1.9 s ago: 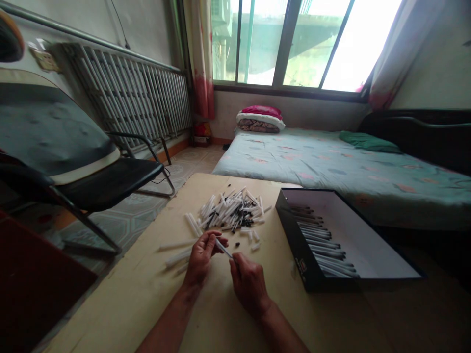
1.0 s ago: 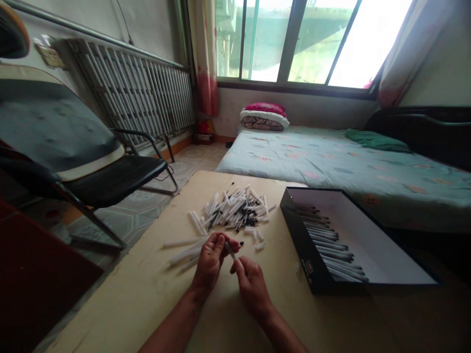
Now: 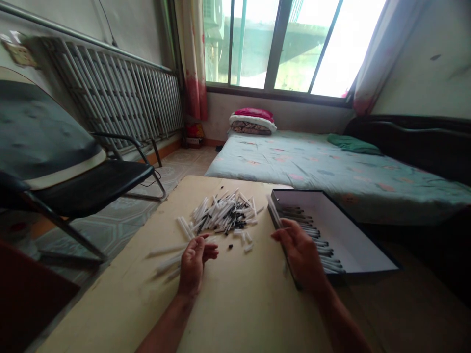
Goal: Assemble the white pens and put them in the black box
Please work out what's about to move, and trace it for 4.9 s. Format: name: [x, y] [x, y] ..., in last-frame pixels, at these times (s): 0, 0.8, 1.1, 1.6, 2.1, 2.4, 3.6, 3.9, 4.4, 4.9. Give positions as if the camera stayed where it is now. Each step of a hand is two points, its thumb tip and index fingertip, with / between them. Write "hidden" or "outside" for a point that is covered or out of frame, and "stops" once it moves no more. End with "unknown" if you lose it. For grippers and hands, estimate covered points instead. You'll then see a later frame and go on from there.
white pen: [275, 218] [293, 210] hidden hidden hidden hidden hidden hidden hidden hidden
white pen barrel: hidden hidden hidden hidden hidden hidden hidden [197, 228] [197, 235] [200, 242]
thin black ink refill: hidden hidden hidden hidden hidden [243, 237] [246, 236] [233, 246] [222, 253] [223, 247]
left hand: [205, 239]/[209, 236] [205, 239]/[209, 239] [200, 240]/[202, 239] [194, 241]/[196, 240] [195, 241]/[197, 240] [204, 241]/[203, 239] [221, 225]/[222, 221] [202, 235]/[203, 233] [200, 238]/[198, 237] [206, 244]/[202, 241]
right hand: [281, 230]/[279, 222] [305, 213]/[300, 212] [285, 213]/[281, 210] [237, 224]/[237, 221] [240, 225]/[240, 223] [246, 247]/[244, 245] [248, 253]/[247, 252] [246, 264]/[242, 264] [239, 271]/[236, 273] [244, 256]/[239, 253]

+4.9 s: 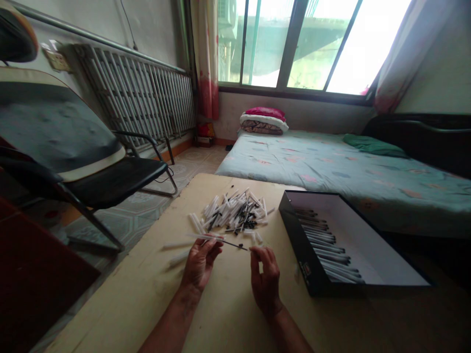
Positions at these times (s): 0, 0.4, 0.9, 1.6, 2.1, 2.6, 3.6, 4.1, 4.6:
white pen barrel: [211, 238] [224, 249] [215, 243] [219, 242] stops
left hand: [217, 241]/[213, 238] [236, 254]/[233, 250] [220, 244]/[218, 240] [230, 245]/[228, 240] [233, 245]/[232, 242] [232, 245]/[230, 242] stops
right hand: [255, 256]/[249, 252] [251, 256]/[247, 242] [248, 251]/[237, 248] [245, 245]/[246, 244] [242, 245]/[243, 245] [242, 244]/[240, 256] [241, 244]/[237, 250] stops

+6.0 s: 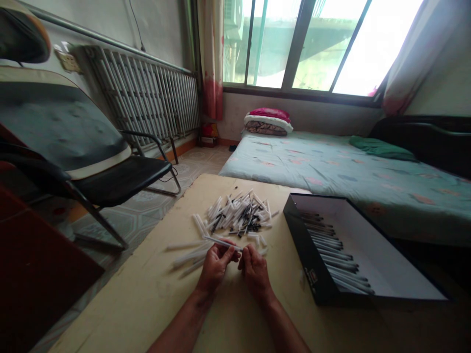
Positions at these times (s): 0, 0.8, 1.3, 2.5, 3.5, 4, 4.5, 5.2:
white pen barrel: [224, 243] [241, 250] [226, 264] [252, 245] [239, 249] [239, 247] [240, 246] [318, 218]
left hand: [236, 248]/[233, 245] [238, 259]/[244, 255] [219, 238]/[223, 238] [225, 234]/[226, 232] [230, 237]/[230, 235] [233, 237]/[234, 234] [233, 238]/[235, 232] [224, 233]/[226, 231]
right hand: [244, 249]/[242, 263] [252, 248]/[247, 258] [228, 269]/[235, 264] [255, 253]/[252, 251] [245, 259]/[240, 255] [246, 256]/[242, 258] [245, 250]/[242, 261] [335, 224]/[328, 225]

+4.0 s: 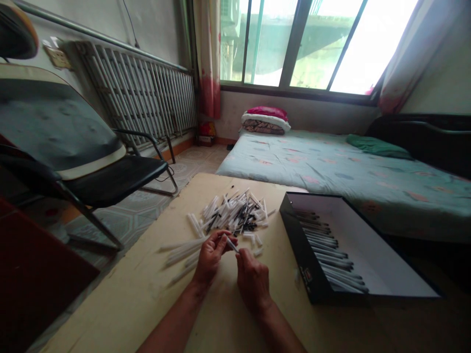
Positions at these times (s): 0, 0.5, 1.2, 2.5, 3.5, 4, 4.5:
white pen barrel: [233, 247] [234, 246] [313, 217] hidden hidden hidden hidden
thin black ink refill: hidden hidden hidden hidden [252, 241] [248, 246] [235, 255]
left hand: [227, 237]/[229, 234] [227, 238]/[230, 232] [218, 233]/[221, 231] [187, 231]/[187, 228] [204, 258]/[205, 255] [209, 228]/[206, 229] [194, 230]/[194, 230]
right hand: [240, 256]/[237, 258] [240, 251]/[236, 261] [330, 223]/[324, 223] [245, 233]/[245, 231] [257, 259]/[255, 252] [259, 263]/[255, 260] [251, 272]/[247, 270]

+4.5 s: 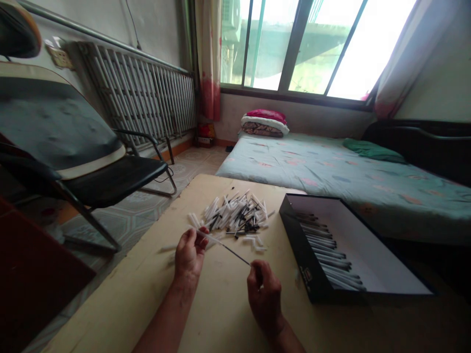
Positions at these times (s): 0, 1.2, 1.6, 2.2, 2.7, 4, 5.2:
white pen barrel: [208, 236] [227, 239] [226, 239] [217, 240] [218, 241] [231, 244] [229, 242]
thin black ink refill: [237, 255] [249, 243] hidden hidden hidden hidden hidden
small black pen end piece: hidden hidden hidden [238, 236] [245, 241] [249, 252] hidden
left hand: [197, 231]/[197, 230] [224, 239]/[223, 238] [222, 239]/[220, 238] [216, 237]/[214, 239] [218, 237]/[217, 240] [230, 241]/[228, 241] [228, 239]/[226, 240]
right hand: [254, 271]/[250, 270] [269, 257]/[263, 251] [264, 255]/[258, 246] [243, 239]/[240, 238] [246, 242]/[245, 243] [251, 252]/[249, 257] [248, 253]/[245, 254]

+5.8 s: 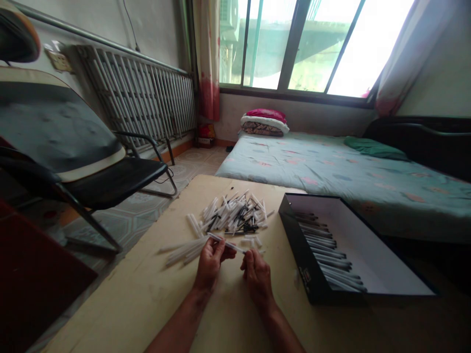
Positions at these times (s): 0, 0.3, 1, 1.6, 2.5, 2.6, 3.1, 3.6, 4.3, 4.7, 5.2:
white pen barrel: [228, 243] [228, 244] [228, 244] [228, 245] [263, 238] [259, 239] [232, 255] [229, 255] [227, 257] [228, 257] [306, 216]
translucent white pen cap: hidden hidden hidden hidden hidden [236, 235] [213, 240] [215, 244] hidden hidden hidden
left hand: [226, 241]/[224, 242] [227, 241]/[224, 242] [227, 242]/[225, 242] [230, 244]/[227, 243] [243, 243]/[247, 244] [239, 241]/[241, 241] [213, 240]/[210, 238] [218, 242]/[215, 241] [218, 240]/[220, 242] [219, 239]/[222, 240] [211, 237]/[214, 235]
right hand: [249, 253]/[244, 264] [248, 252]/[243, 263] [248, 253]/[243, 268] [248, 253]/[243, 254] [264, 249]/[259, 250] [261, 251]/[256, 249] [240, 264]/[237, 267] [237, 265]/[235, 267] [232, 268]/[229, 278] [233, 262]/[227, 277] [317, 227]/[314, 223]

